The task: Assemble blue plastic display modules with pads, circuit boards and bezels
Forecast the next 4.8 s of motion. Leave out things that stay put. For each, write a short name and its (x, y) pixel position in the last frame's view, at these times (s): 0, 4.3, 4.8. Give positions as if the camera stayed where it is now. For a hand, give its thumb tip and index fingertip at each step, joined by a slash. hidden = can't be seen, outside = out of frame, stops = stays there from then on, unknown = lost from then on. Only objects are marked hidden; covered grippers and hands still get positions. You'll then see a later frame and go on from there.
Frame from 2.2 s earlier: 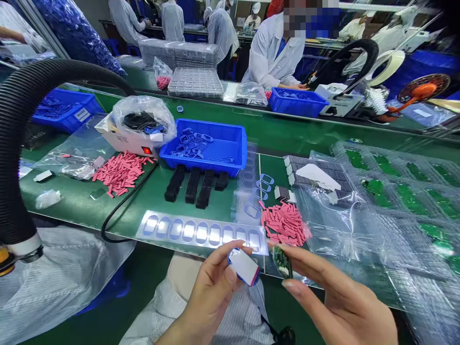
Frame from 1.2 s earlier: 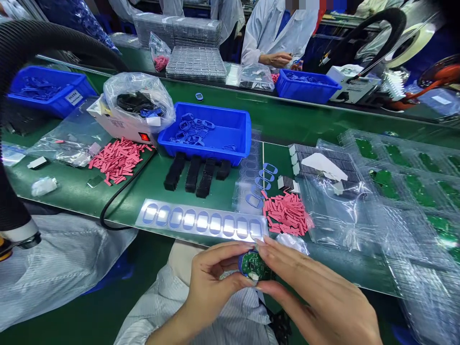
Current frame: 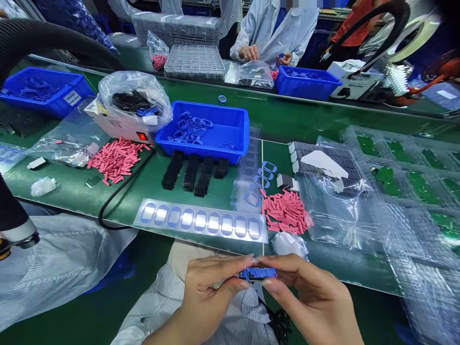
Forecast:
right hand: (261, 280)/(256, 267) (218, 174)/(225, 173) (219, 173)/(223, 171)

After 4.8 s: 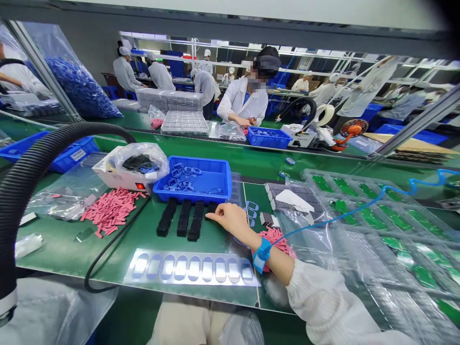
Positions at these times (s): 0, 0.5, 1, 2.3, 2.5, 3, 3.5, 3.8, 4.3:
dark glass display panel: hidden (223, 229) outside (270, 334) (244, 298) (251, 305) outside outside outside
right hand: (212, 215)/(216, 213) (218, 232)/(221, 237) (280, 341)/(283, 343) (292, 335)/outside (295, 307)/(296, 313) (284, 311)/(270, 291) outside/(280, 333) outside/(284, 344) (296, 328)/outside

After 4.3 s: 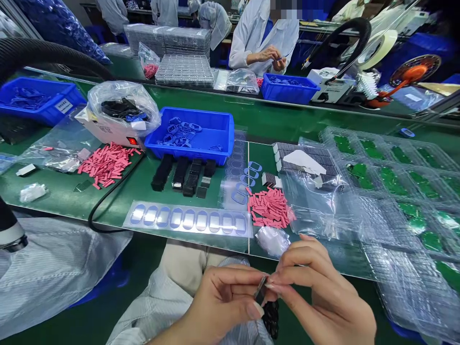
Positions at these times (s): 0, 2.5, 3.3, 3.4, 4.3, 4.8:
dark glass display panel: (261, 289) (251, 226) (256, 225) (256, 224) (271, 228) (224, 228)
blue plastic display housing: hidden hidden hidden hidden (243, 233) (219, 258)
left hand: (263, 311)/(263, 277) (223, 141)/(220, 140) (220, 142)/(219, 141) (221, 142)/(219, 141) (242, 229)/(237, 227) (208, 262)/(217, 265)
right hand: (275, 273)/(275, 286) (256, 233)/(254, 220) (262, 232)/(256, 219) (263, 231)/(257, 219) (269, 237)/(269, 221) (232, 237)/(231, 222)

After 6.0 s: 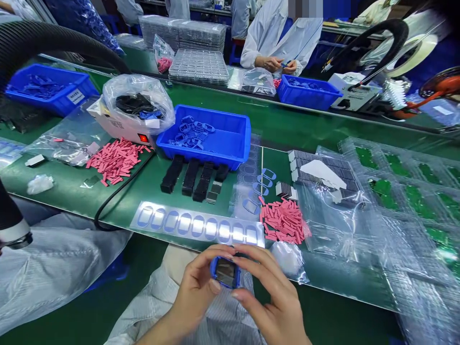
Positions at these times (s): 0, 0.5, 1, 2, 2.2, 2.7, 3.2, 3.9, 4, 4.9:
dark glass display panel: (226, 272) (217, 263) (218, 273) (244, 322) (246, 323) (253, 339) (238, 305) (251, 322) (250, 315) hidden
blue plastic display housing: (226, 272) (217, 263) (218, 273) (245, 325) (247, 326) (254, 341) (239, 308) (251, 325) (250, 317) hidden
white backlight pad: hidden hidden (274, 186) (267, 288) (263, 293) (266, 307) (253, 288) (266, 302) (266, 303) (206, 284)
left hand: (217, 282)/(230, 260) (209, 260)/(224, 252) (209, 266)/(225, 262) (223, 304)/(259, 302) (226, 307)/(259, 304) (237, 327)/(259, 319) (224, 290)/(245, 289) (241, 303)/(262, 312) (240, 298)/(260, 306) unknown
right hand: (237, 292)/(233, 264) (280, 192)/(279, 179) (275, 191)/(275, 178) (267, 304)/(251, 267) (265, 307)/(254, 267) (259, 315)/(252, 290) (305, 291)/(305, 297) (274, 311)/(272, 312) (283, 303)/(282, 312) (211, 278)/(193, 274)

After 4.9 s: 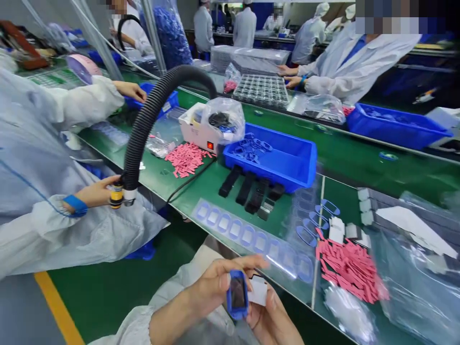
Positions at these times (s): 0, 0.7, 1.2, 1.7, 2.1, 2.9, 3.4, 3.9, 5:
dark glass display panel: hidden (95, 253) (104, 249) (136, 240) (206, 271) (337, 314) hidden hidden hidden
blue plastic display housing: hidden (95, 253) (104, 249) (136, 240) (206, 271) (337, 314) (325, 307) (305, 297) (315, 311)
white backlight pad: (258, 290) (119, 226) (130, 217) (160, 256) (263, 267) outside (322, 310) (305, 295) (316, 309)
right hand: (266, 287)/(243, 276) (121, 223)/(114, 223) (131, 215)/(125, 216) (159, 252)/(153, 253) (274, 278)/(252, 250) outside (337, 344)/(325, 321) (334, 318)/(326, 290) (358, 326)/(346, 325)

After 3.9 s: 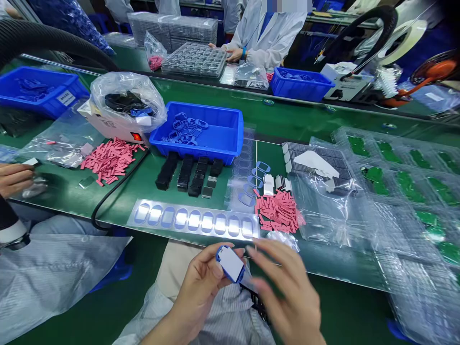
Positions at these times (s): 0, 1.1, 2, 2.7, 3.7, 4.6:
blue plastic display housing: (231, 264) (233, 275) (237, 280) (233, 272) (238, 280) (241, 280)
white backlight pad: (231, 263) (234, 273) (237, 278) (232, 271) (237, 279) (238, 277)
pink connector strip: hidden (256, 281) (244, 298) (246, 277) (253, 285) hidden
left hand: (222, 258)/(229, 244) (220, 265)/(238, 253) (225, 271)/(241, 259) (222, 282)/(229, 253) (227, 291)/(234, 258) (235, 296)/(258, 289)
right hand: (257, 269)/(250, 248) (267, 269)/(258, 274) unknown

